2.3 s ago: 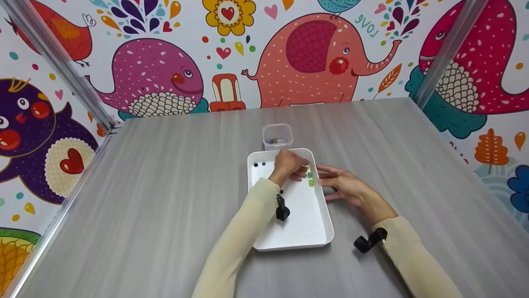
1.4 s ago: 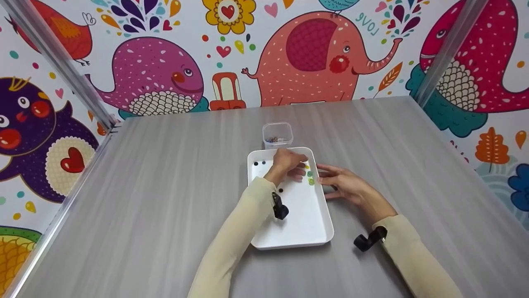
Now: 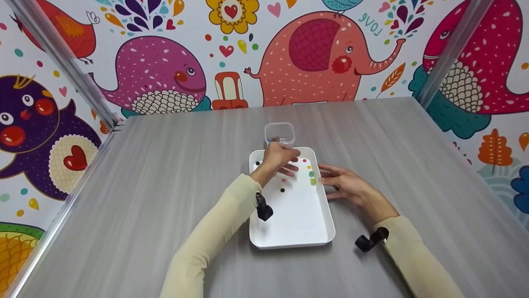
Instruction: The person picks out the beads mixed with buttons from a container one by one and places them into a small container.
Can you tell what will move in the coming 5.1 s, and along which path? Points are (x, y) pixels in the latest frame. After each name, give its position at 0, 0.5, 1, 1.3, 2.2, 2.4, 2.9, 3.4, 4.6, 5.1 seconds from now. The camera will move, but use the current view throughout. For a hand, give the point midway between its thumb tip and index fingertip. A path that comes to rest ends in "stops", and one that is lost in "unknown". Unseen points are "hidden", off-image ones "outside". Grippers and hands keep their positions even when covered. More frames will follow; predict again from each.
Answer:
left hand: (298, 158) (293, 155) (287, 153) (285, 152) (283, 147) (282, 146) (278, 145) (273, 143) stops

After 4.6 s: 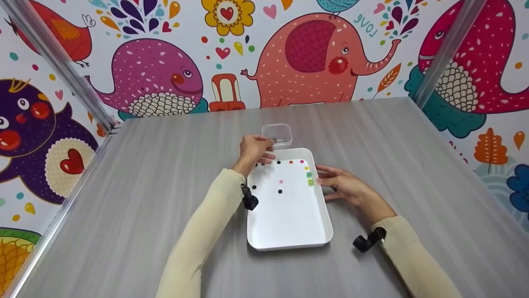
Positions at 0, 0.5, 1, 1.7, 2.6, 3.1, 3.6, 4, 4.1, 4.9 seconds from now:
left hand: (272, 145) (271, 143) (283, 148) (290, 157) (300, 164) (302, 167) (303, 170) (304, 173) (304, 173) (306, 176)

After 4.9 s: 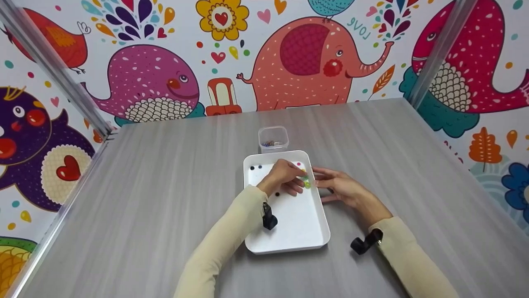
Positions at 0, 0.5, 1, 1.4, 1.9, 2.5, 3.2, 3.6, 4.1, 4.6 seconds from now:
left hand: (303, 179) (305, 181) (304, 179) (301, 177) (298, 176) (292, 173) (282, 163) (280, 159) (279, 154) (278, 151)

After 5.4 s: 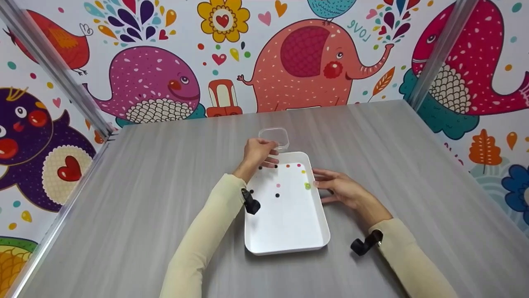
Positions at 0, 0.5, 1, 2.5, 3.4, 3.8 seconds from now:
left hand: (276, 148) (274, 148) (271, 149) (279, 155) (285, 165) (286, 168)

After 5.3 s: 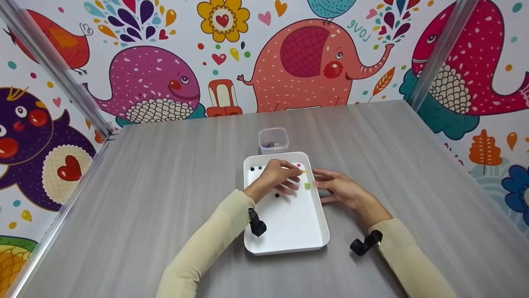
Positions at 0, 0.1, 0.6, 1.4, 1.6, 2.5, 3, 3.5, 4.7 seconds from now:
left hand: (300, 176) (301, 177) (306, 181) (307, 188) (308, 188) (309, 190) (309, 190) (307, 187) (295, 178)

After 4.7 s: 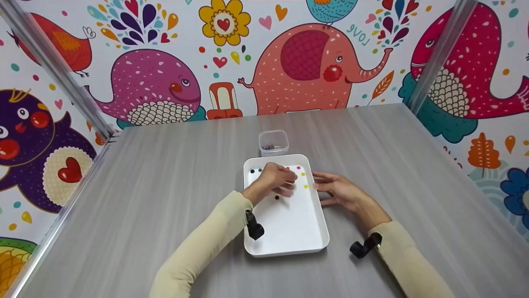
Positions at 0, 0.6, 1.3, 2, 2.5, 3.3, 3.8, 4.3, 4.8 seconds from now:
left hand: (295, 181) (288, 173) (280, 165) (279, 161) (276, 156) (272, 151) (269, 151) (269, 152) (261, 151)

